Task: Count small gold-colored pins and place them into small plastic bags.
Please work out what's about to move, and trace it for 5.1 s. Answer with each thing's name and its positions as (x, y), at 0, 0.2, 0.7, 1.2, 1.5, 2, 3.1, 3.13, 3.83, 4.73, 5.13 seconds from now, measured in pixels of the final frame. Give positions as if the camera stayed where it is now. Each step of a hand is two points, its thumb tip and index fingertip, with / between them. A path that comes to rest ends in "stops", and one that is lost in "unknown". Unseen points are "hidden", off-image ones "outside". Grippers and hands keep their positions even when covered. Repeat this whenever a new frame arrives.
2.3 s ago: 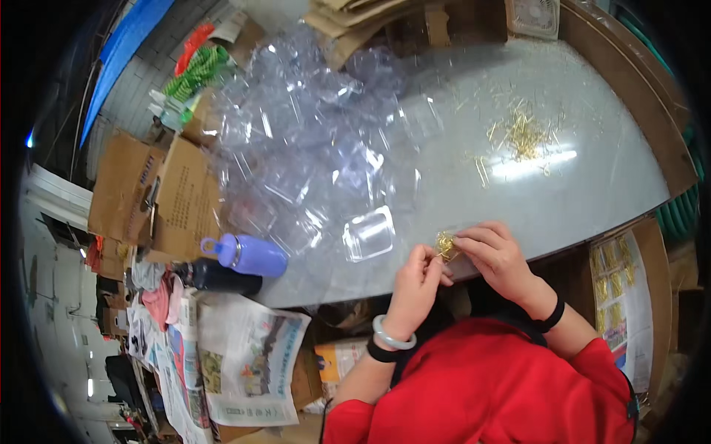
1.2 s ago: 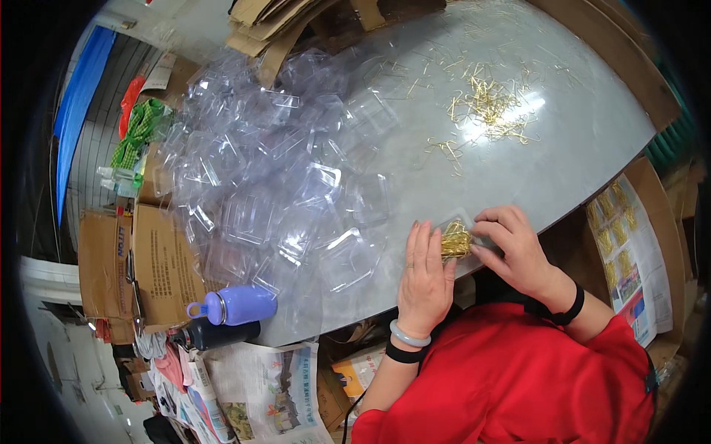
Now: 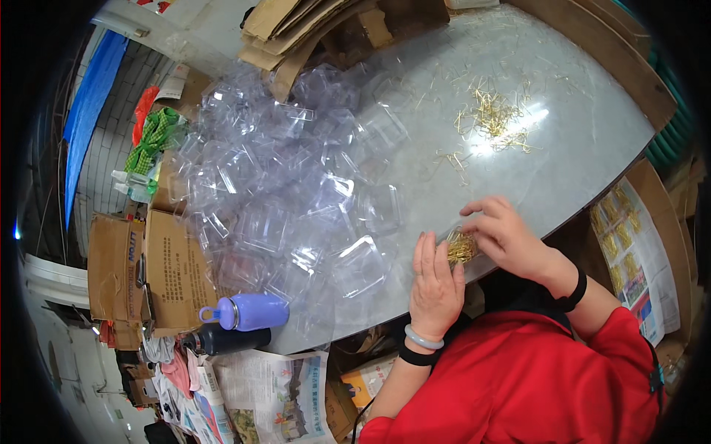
clear plastic tray of gold pins: (460, 246) (459, 249) (456, 249) (467, 251) (466, 233) (463, 243) (462, 243) (461, 245) (455, 243) (465, 226) (462, 237)
left hand: (457, 264)/(443, 240) (456, 265)/(442, 241) (450, 268)/(441, 238) (452, 266)/(442, 232) (456, 266)/(434, 241) (477, 258)/(447, 229) (450, 258)/(444, 239) (449, 257)/(444, 239) (413, 269)/(422, 240) (466, 248)/(445, 219) (467, 253)/(446, 219)
right hand: (475, 235)/(466, 227) (471, 235)/(461, 229) (465, 259)/(460, 241) (473, 230)/(462, 216) (493, 239)/(491, 224) (484, 226)/(472, 218) (473, 253)/(467, 230) (469, 257)/(464, 230) (464, 260)/(452, 229) (478, 261)/(475, 192) (474, 265)/(460, 214)

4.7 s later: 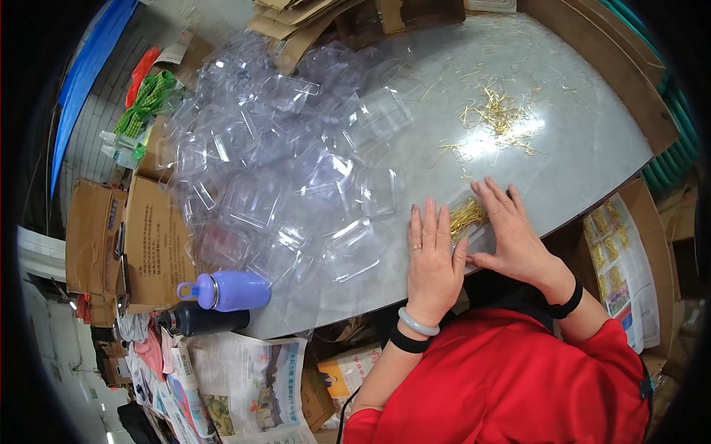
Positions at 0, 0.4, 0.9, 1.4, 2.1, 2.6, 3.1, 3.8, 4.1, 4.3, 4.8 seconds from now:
clear plastic tray of gold pins: (465, 218) (460, 228) (531, 181) (600, 141) stops
bunch of gold pins: (498, 114) (498, 114) (498, 114) (498, 114) (465, 113) (516, 87) (476, 190) (464, 230) (462, 240) (456, 238) (457, 242)
left hand: (462, 241)/(443, 209) (462, 246)/(444, 209) (455, 256)/(424, 217) (460, 249)/(430, 216) (467, 246)/(437, 214) (466, 248)/(441, 218) (471, 249)/(430, 214) (472, 256)/(447, 217) (461, 257)/(450, 220) (456, 255)/(436, 219) (451, 256)/(440, 218)
right hand: (472, 255)/(476, 185) (467, 258)/(458, 206) (533, 205)/(538, 168) (554, 141)/(548, 108) (475, 116)/(473, 110) (512, 69)/(505, 72) (476, 202)/(456, 171) (468, 246)/(464, 207) (469, 242)/(460, 198) (480, 261)/(462, 225) (488, 247)/(467, 220)

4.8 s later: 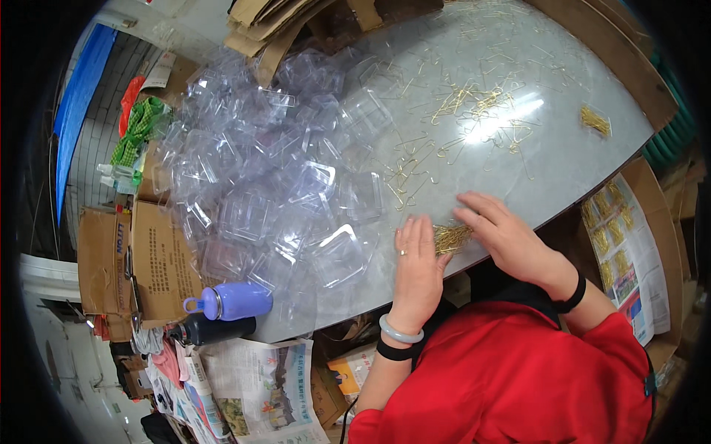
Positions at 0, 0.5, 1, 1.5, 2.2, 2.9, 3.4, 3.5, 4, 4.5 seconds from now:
bunch of gold pins: (449, 238) (444, 241) (443, 246) (434, 245) (430, 237) (441, 221) stops
clear plastic tray: (337, 256) (337, 256) (337, 256) (337, 256) (337, 256) (363, 248) (413, 290) (426, 297) (441, 293) (446, 284)
left hand: (443, 253)/(427, 216) (440, 252)/(428, 213) (437, 257)/(415, 207) (434, 263)/(416, 229) (421, 264)/(409, 245) (397, 271)/(387, 254) (441, 293)/(406, 250) (451, 295)/(416, 250) (464, 288)/(420, 246) (456, 288)/(439, 271)
right hand: (479, 242)/(454, 217) (462, 257)/(439, 225) (459, 253)/(437, 229) (455, 258)/(432, 236) (427, 242)/(413, 227) (390, 244)/(379, 237) (452, 298)/(447, 293) (461, 301)/(454, 298) (474, 280)/(469, 275) (463, 287)/(460, 284)

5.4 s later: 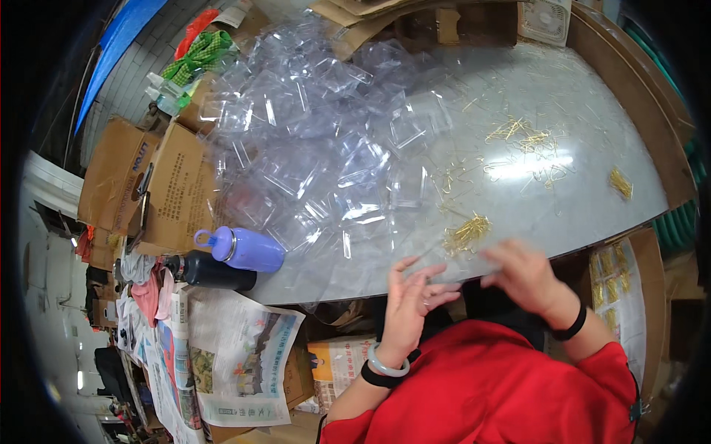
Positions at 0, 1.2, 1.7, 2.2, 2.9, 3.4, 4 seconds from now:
bunch of gold pins: (467, 232) (484, 239) (478, 238) (463, 249) (463, 242) (450, 272) (462, 255)
clear plastic tray: (428, 270) (354, 354) (340, 379) (425, 257) (452, 314) (457, 299) (463, 256)
left hand: (418, 275)/(417, 257) (306, 371)/(345, 348) (296, 298)/(292, 259) (406, 254)/(414, 228) (437, 307)/(447, 293) (457, 311)/(461, 281) (468, 268)/(460, 233)
right hand: (482, 279)/(483, 253) (502, 209)/(492, 184) (493, 254)/(480, 215) (478, 257)/(466, 226) (478, 253)/(464, 230) (468, 287)/(453, 262) (476, 269)/(468, 251)

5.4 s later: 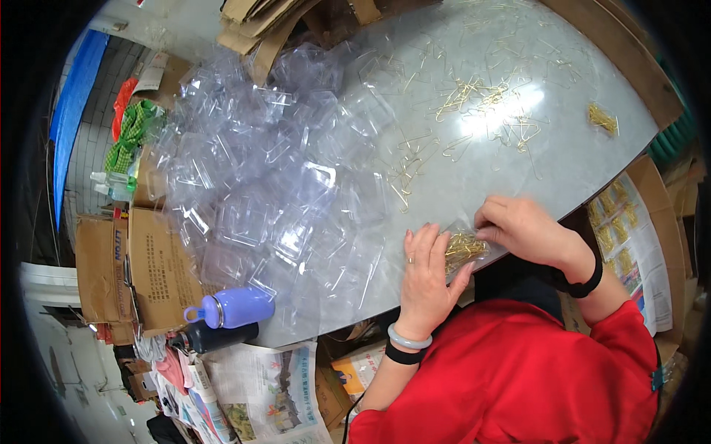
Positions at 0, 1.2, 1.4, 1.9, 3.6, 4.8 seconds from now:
bunch of gold pins: (464, 246) (455, 247) (458, 246) (459, 245) (472, 227) (470, 253)
clear plastic tray: (465, 246) (458, 247) (461, 247) (461, 244) (473, 230) (471, 253)
left hand: (469, 264)/(447, 232) (465, 261)/(441, 230) (466, 262)/(445, 232) (466, 261)/(445, 231) (477, 262)/(446, 228) (476, 282)/(457, 247)
right hand: (482, 231)/(485, 219) (483, 245)/(487, 240) (479, 240)/(483, 236) (476, 218)/(477, 211) (492, 250)/(495, 241) (395, 200)/(382, 163)

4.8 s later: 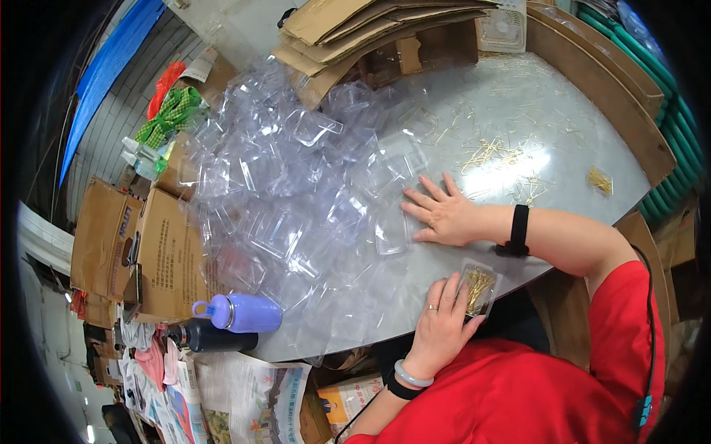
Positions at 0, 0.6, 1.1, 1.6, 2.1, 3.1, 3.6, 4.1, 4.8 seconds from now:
bunch of gold pins: (478, 289) (452, 254) (438, 232) stops
clear plastic tray: (479, 289) (452, 254) (438, 232) stops
bunch of gold pins: (492, 153) (503, 210) (497, 241) (489, 255) (482, 264) (486, 264) (490, 269) stops
left hand: (478, 316)/(465, 284) (449, 290)/(445, 267) (470, 292)/(454, 262) (476, 288)/(456, 253) (482, 290)/(467, 245) (489, 294)/(470, 257) (490, 291)/(484, 260) (489, 289)/(478, 254) (489, 286)/(481, 252)
right hand: (413, 238)/(404, 204) (495, 264)/(486, 225) (495, 270)/(485, 242) (518, 248)/(516, 234) (499, 274)/(489, 257) (513, 254)/(508, 232) (496, 232)/(492, 223) (512, 209)/(504, 195) (508, 219)/(501, 213)

